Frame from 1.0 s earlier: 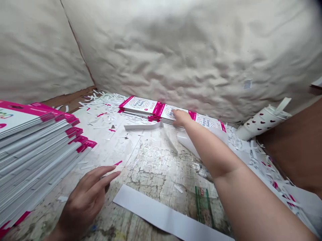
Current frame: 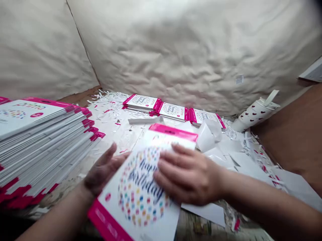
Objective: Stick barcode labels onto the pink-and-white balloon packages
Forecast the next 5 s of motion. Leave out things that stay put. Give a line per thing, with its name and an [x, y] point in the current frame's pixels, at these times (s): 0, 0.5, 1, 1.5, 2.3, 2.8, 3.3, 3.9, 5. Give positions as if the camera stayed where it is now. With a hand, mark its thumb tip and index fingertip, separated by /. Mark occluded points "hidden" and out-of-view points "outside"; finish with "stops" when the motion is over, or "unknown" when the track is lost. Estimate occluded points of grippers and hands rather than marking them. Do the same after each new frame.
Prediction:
bundle of pink-and-white balloon packages: [146, 182] [197, 161] [191, 161] [191, 152] [176, 189] stops
white paper band: [201, 210] [201, 210] [201, 210] [201, 210] [201, 210] [201, 210] [201, 210] [201, 210] [156, 185]
long strip of barcode labels on backing paper: [221, 154] [221, 154] [221, 154] [221, 154] [221, 154] [245, 174] [266, 183] [259, 180] [240, 184]
barcode label: hidden hidden hidden hidden hidden hidden hidden [261, 171] [205, 154]
left hand: [126, 156]/[134, 154] [184, 164]/[176, 143] [175, 148]/[169, 132] [179, 155]/[176, 140] [136, 198]/[145, 180] [218, 177]/[216, 177] [245, 163]/[242, 159] [253, 167]/[250, 162] [136, 181]/[126, 184]
right hand: [170, 181]/[159, 175] [209, 167]/[211, 151] [197, 171]/[196, 154] [201, 160]/[199, 155] [185, 179]/[184, 178] [235, 155]/[240, 151] [251, 176]/[251, 168] [262, 180]/[260, 176] [212, 181]/[209, 154]

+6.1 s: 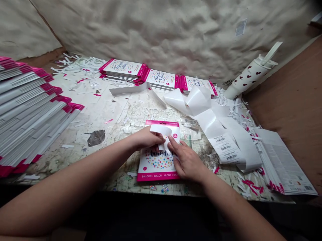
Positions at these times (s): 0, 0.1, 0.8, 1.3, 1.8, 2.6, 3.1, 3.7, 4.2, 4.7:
bundle of pink-and-white balloon packages: [160, 152] [160, 152] [160, 152] [160, 152] [160, 152] [170, 145] hidden outside stops
white paper band: [161, 132] [162, 132] [161, 142] [159, 144] [159, 144] [166, 139] outside outside stops
white paper band: [145, 86] [145, 86] [145, 86] [145, 86] [145, 86] [145, 86] [145, 86] [146, 89] [158, 124] [160, 119]
barcode label: [168, 133] [168, 133] [169, 133] [167, 142] [166, 143] [175, 141] [79, 122] outside stops
left hand: [168, 142]/[163, 143] [169, 142]/[165, 144] [164, 167]/[163, 148] [169, 168]/[167, 149] [169, 171]/[170, 154] [152, 142]/[150, 118] outside [99, 121]/[103, 104] [146, 128]/[152, 117] [164, 133]/[159, 125]
right hand: [177, 160]/[171, 137] [176, 160]/[170, 136] [176, 160]/[173, 138] [170, 142]/[176, 141] [170, 150]/[167, 138] [186, 137]/[180, 127] [177, 129]/[170, 109] [159, 104]/[161, 102] [172, 118]/[172, 123] [181, 124]/[177, 123]

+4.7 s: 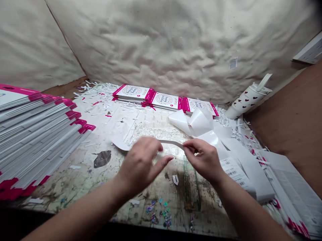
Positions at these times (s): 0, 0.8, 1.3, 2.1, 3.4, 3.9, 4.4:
bundle of pink-and-white balloon packages: [133, 92] [133, 92] [133, 92] [133, 92] [127, 92] [129, 88] [133, 168]
white paper band: [165, 142] [168, 151] [165, 158] [162, 145] [142, 158] stops
white paper band: hidden hidden hidden [146, 122] [136, 113] stops
left hand: [170, 159]/[164, 149] [172, 161]/[174, 162] [168, 160]/[164, 163] [164, 142]/[159, 136] [149, 150]/[151, 150] [149, 150]/[152, 151] unknown
right hand: [185, 149]/[182, 148] [177, 175]/[173, 160] [168, 161]/[167, 157] [168, 143]/[164, 140] [133, 101]/[130, 92] [140, 91]/[137, 89] [164, 150]/[151, 146]

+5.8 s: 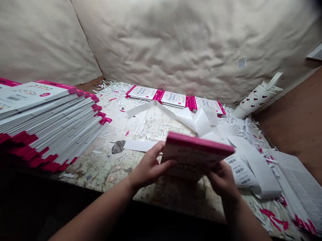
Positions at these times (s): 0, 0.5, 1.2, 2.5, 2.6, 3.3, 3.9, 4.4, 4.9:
bundle of pink-and-white balloon packages: [194, 155] [166, 155] [163, 155] stops
white paper band: [146, 146] [146, 146] [146, 146] [146, 146] [146, 146] [144, 147] [163, 141] [164, 140] [162, 142]
long strip of barcode labels on backing paper: [234, 157] [234, 157] [232, 158] [239, 146] [241, 142] [228, 150] stops
barcode label: hidden hidden hidden [268, 158] [236, 135] [196, 130] [165, 131] [168, 133] [164, 140]
left hand: [170, 161]/[172, 149] [143, 167]/[147, 152] [177, 156]/[181, 157] [222, 125]/[224, 138] [207, 127]/[198, 136] [134, 149]/[128, 151] [164, 147]/[157, 147] [163, 149]/[161, 150] [167, 149]/[165, 151]
right hand: [205, 165]/[205, 160] [177, 146]/[175, 141] [231, 148]/[237, 146] [253, 176]/[270, 158] [223, 162]/[234, 141] [197, 153]/[198, 133] [170, 151]/[167, 131] [170, 160]/[170, 138] [171, 163]/[167, 144]

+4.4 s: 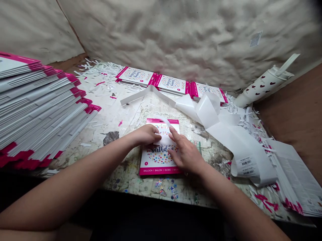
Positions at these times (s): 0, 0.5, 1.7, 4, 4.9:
white paper band: [162, 131] [160, 133] outside stops
white paper band: [150, 88] [150, 88] [150, 88] [148, 88] [149, 124]
barcode label: [166, 123] [162, 131] [166, 140] outside outside
left hand: [161, 140]/[159, 141] [165, 140]/[163, 143] [169, 163]/[167, 146] [81, 99]/[77, 71] [164, 147]/[166, 134]
right hand: [169, 152]/[169, 128] [170, 155]/[165, 135] [168, 138]/[174, 139] [167, 104]/[167, 101] [143, 86]/[137, 78]

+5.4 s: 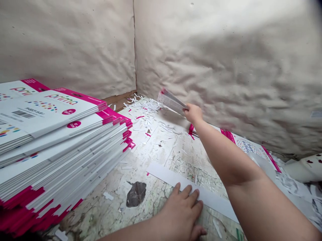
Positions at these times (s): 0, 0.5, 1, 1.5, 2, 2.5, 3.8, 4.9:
bundle of pink-and-white balloon packages: [175, 104] [209, 232] hidden outside hidden outside outside [223, 236]
long strip of barcode labels on backing paper: [282, 187] [282, 187] [282, 187] [282, 187] [282, 187] [282, 187] [282, 187] outside
left hand: [209, 235]/[205, 204] [197, 181]/[194, 182] outside outside unknown
right hand: [184, 110]/[183, 108] [264, 212]/[248, 206] outside outside outside outside outside/[256, 222] outside

